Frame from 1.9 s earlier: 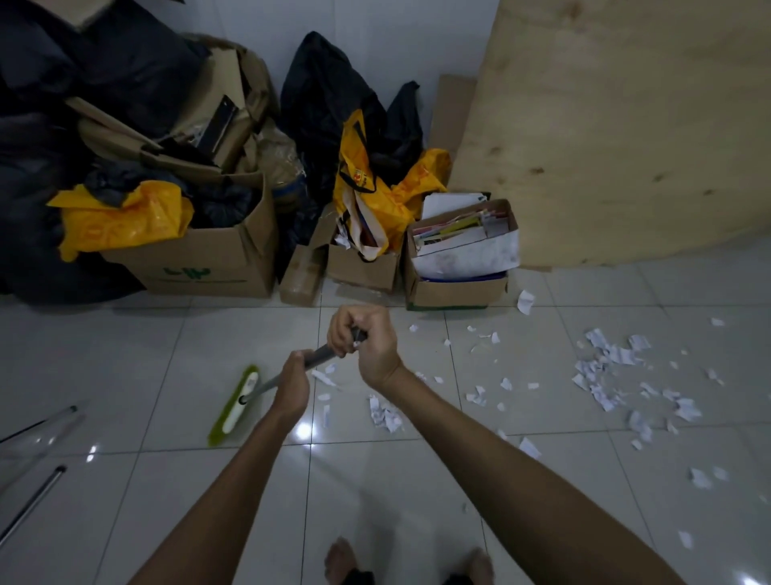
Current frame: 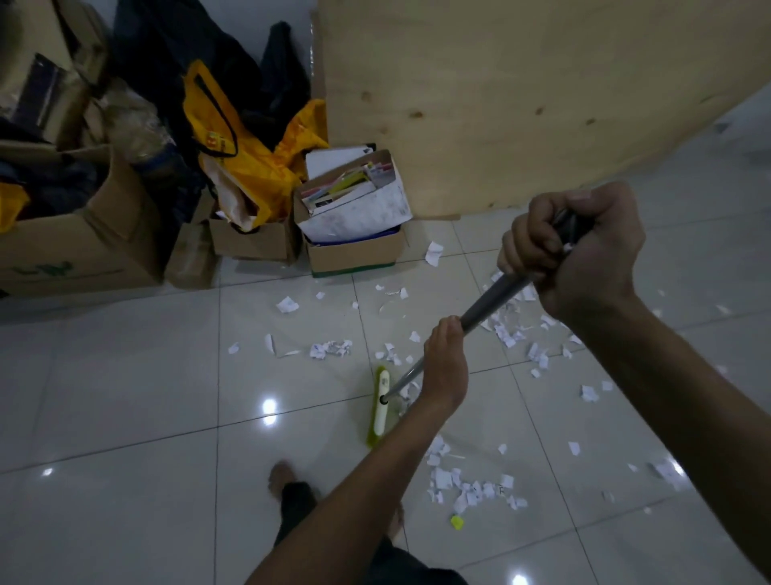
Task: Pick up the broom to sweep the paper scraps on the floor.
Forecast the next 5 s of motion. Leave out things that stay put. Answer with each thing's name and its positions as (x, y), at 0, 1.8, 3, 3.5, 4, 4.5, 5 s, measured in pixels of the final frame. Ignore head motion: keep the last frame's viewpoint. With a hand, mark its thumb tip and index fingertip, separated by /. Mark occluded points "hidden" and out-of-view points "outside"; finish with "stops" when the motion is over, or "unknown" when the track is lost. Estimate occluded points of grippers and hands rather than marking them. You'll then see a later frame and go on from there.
green broom with gray handle: (431, 356) (336, 324) (482, 525) (513, 557) (658, 478) (602, 433) (367, 330)
white paper scraps: (436, 446) (419, 411) (419, 411) (419, 411) (443, 402) (449, 410) (417, 392)
left hand: (454, 309)/(472, 323) (372, 321)/(379, 310) (511, 436)/(528, 447) (506, 455)/(518, 445) (626, 397)/(637, 389) (557, 353)/(570, 350) (381, 282)/(400, 286)
right hand: (551, 198)/(557, 242) (431, 254)/(436, 288) outside outside/(750, 481) outside outside (500, 167)/(501, 207)

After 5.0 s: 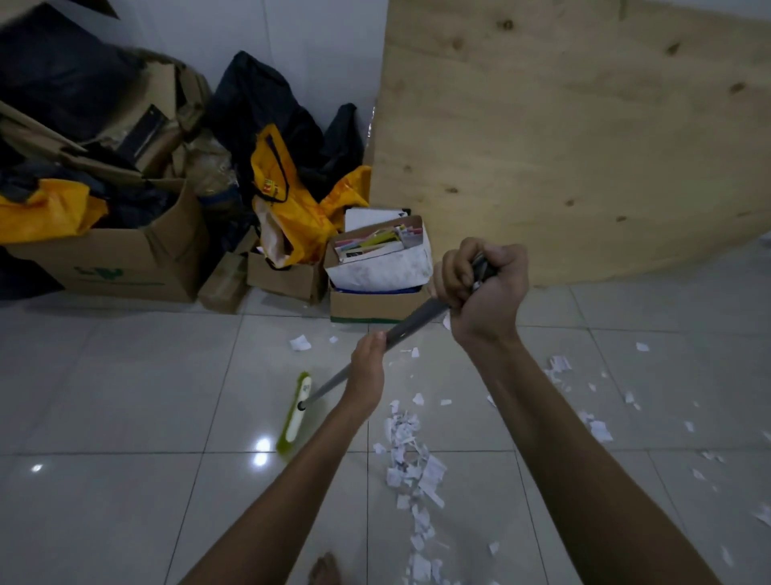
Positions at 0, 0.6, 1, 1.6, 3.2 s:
green broom with gray handle: (347, 373) (281, 289) (310, 302) (361, 327) (570, 429)
white paper scraps: (413, 468) (413, 468) (413, 468) (413, 468) (446, 453)
left hand: (377, 332)/(393, 339) (310, 281)/(320, 284) (338, 299)/(349, 306) (376, 339)/(381, 339) (573, 415)/(567, 414)
right hand: (476, 245)/(472, 279) (351, 214)/(339, 236) (379, 256)/(373, 281) (432, 345)/(429, 363) (735, 431)/(744, 463)

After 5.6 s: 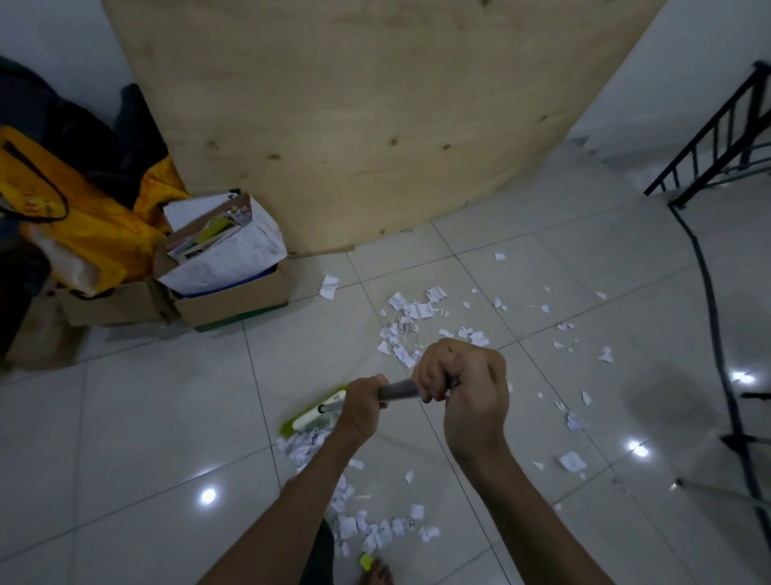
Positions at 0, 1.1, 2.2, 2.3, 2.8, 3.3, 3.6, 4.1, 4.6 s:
green broom with gray handle: (354, 399) (340, 222) (334, 251) (335, 265) (369, 369) (371, 369) (371, 329) (411, 237) (443, 204)
white paper scraps: (313, 456) (316, 359) (316, 359) (316, 359) (321, 411) (324, 409) (332, 401) (341, 417) (341, 417)
left hand: (387, 391)/(391, 399) (367, 242)/(366, 254) (356, 273)/(356, 292) (359, 288)/(360, 306) (394, 384)/(398, 403) (403, 381)/(397, 394) (406, 347)/(402, 357) (436, 261)/(433, 271) (454, 234)/(449, 245)
right hand: (445, 357)/(442, 395) (387, 214)/(384, 231) (363, 273)/(356, 274) (371, 289)/(363, 286) (442, 410)/(439, 432) (448, 411)/(451, 433) (458, 359)/(449, 373) (482, 248)/(477, 263) (485, 200)/(483, 208)

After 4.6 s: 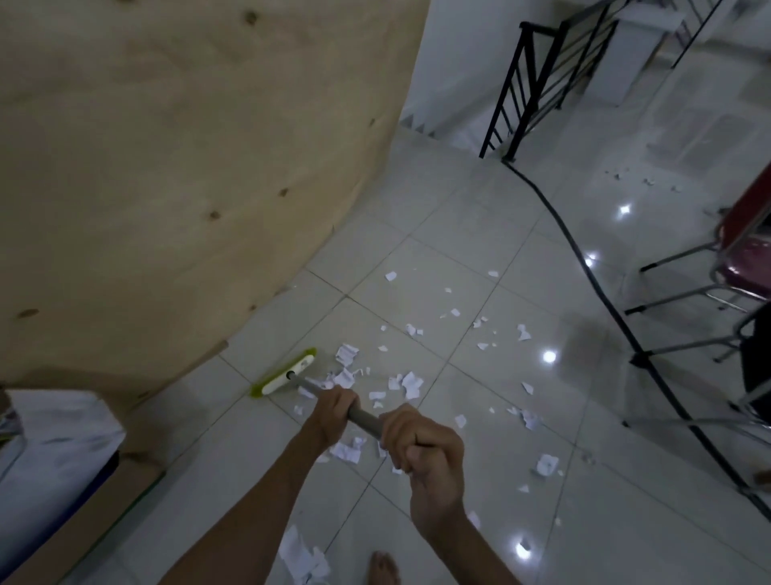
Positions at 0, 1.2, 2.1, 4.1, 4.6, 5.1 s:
green broom with gray handle: (323, 394) outside outside outside outside (354, 488)
white paper scraps: (304, 558) outside outside outside outside outside
left hand: (353, 389)/(353, 401) outside outside outside outside (405, 479)/(405, 476)
right hand: (399, 443)/(405, 466) outside outside unknown

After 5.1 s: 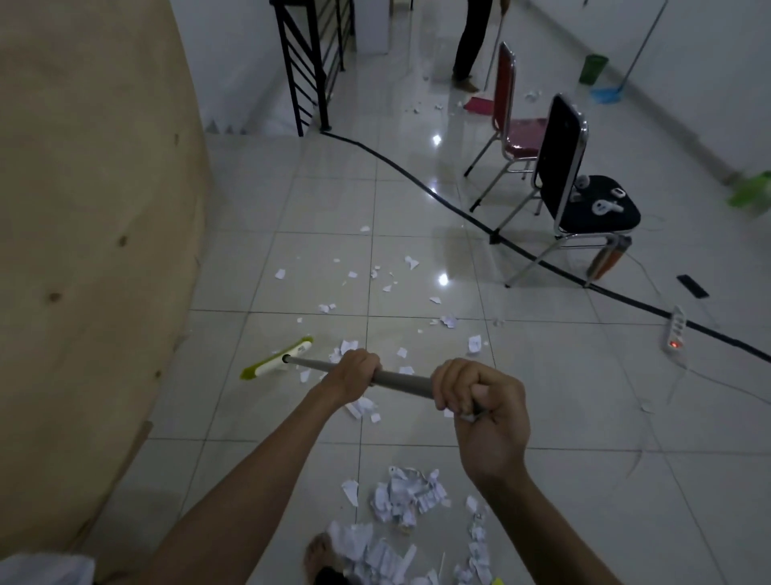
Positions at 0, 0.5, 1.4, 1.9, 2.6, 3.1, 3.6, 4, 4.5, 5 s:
green broom with gray handle: (336, 369) (275, 308) (391, 405) (492, 491) (511, 537) outside outside outside (710, 461) (705, 359)
white paper scraps: (398, 528) (398, 528) (410, 521) (404, 523) (416, 533) (414, 562) (438, 565) outside (472, 550) (507, 487)
left hand: (372, 369)/(372, 369) (302, 359)/(307, 341) (429, 412)/(435, 429) (514, 496)/(511, 510) (517, 576)/(531, 562) outside outside/(606, 580) (659, 577)/(673, 576) (640, 458)/(649, 446) (605, 334)/(628, 340)
right hand: (463, 384)/(464, 413) (321, 300)/(317, 314) (495, 446)/(499, 459) outside outside outside outside outside outside outside

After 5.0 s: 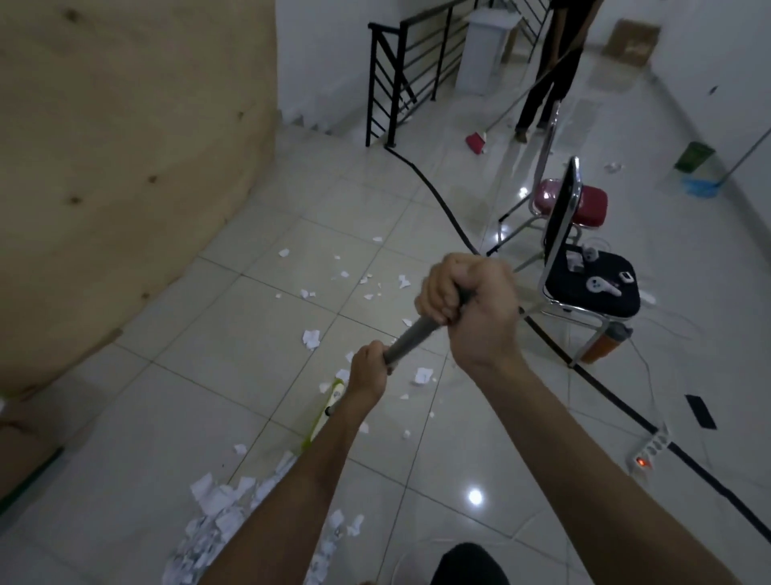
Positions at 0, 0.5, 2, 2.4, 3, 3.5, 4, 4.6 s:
green broom with gray handle: (366, 373) (401, 340) (449, 369) (493, 347) (518, 300) (517, 318) (449, 374) (426, 415)
white paper scraps: (235, 519) (235, 519) (235, 519) (235, 519) (235, 519) (235, 519) (235, 519) (335, 506)
left hand: (384, 353)/(391, 361) (363, 308)/(380, 313) (380, 222)/(413, 244) (412, 250)/(425, 264) (481, 272)/(490, 278) (470, 288)/(491, 291) (380, 321)/(416, 327) (368, 313)/(384, 326)
right hand: (449, 277)/(456, 306) (385, 248)/(392, 278) (368, 355)/(395, 357) (417, 341)/(440, 340) (478, 320)/(485, 322) (463, 334)/(468, 340) (391, 382)/(398, 386) (353, 399)/(363, 410)

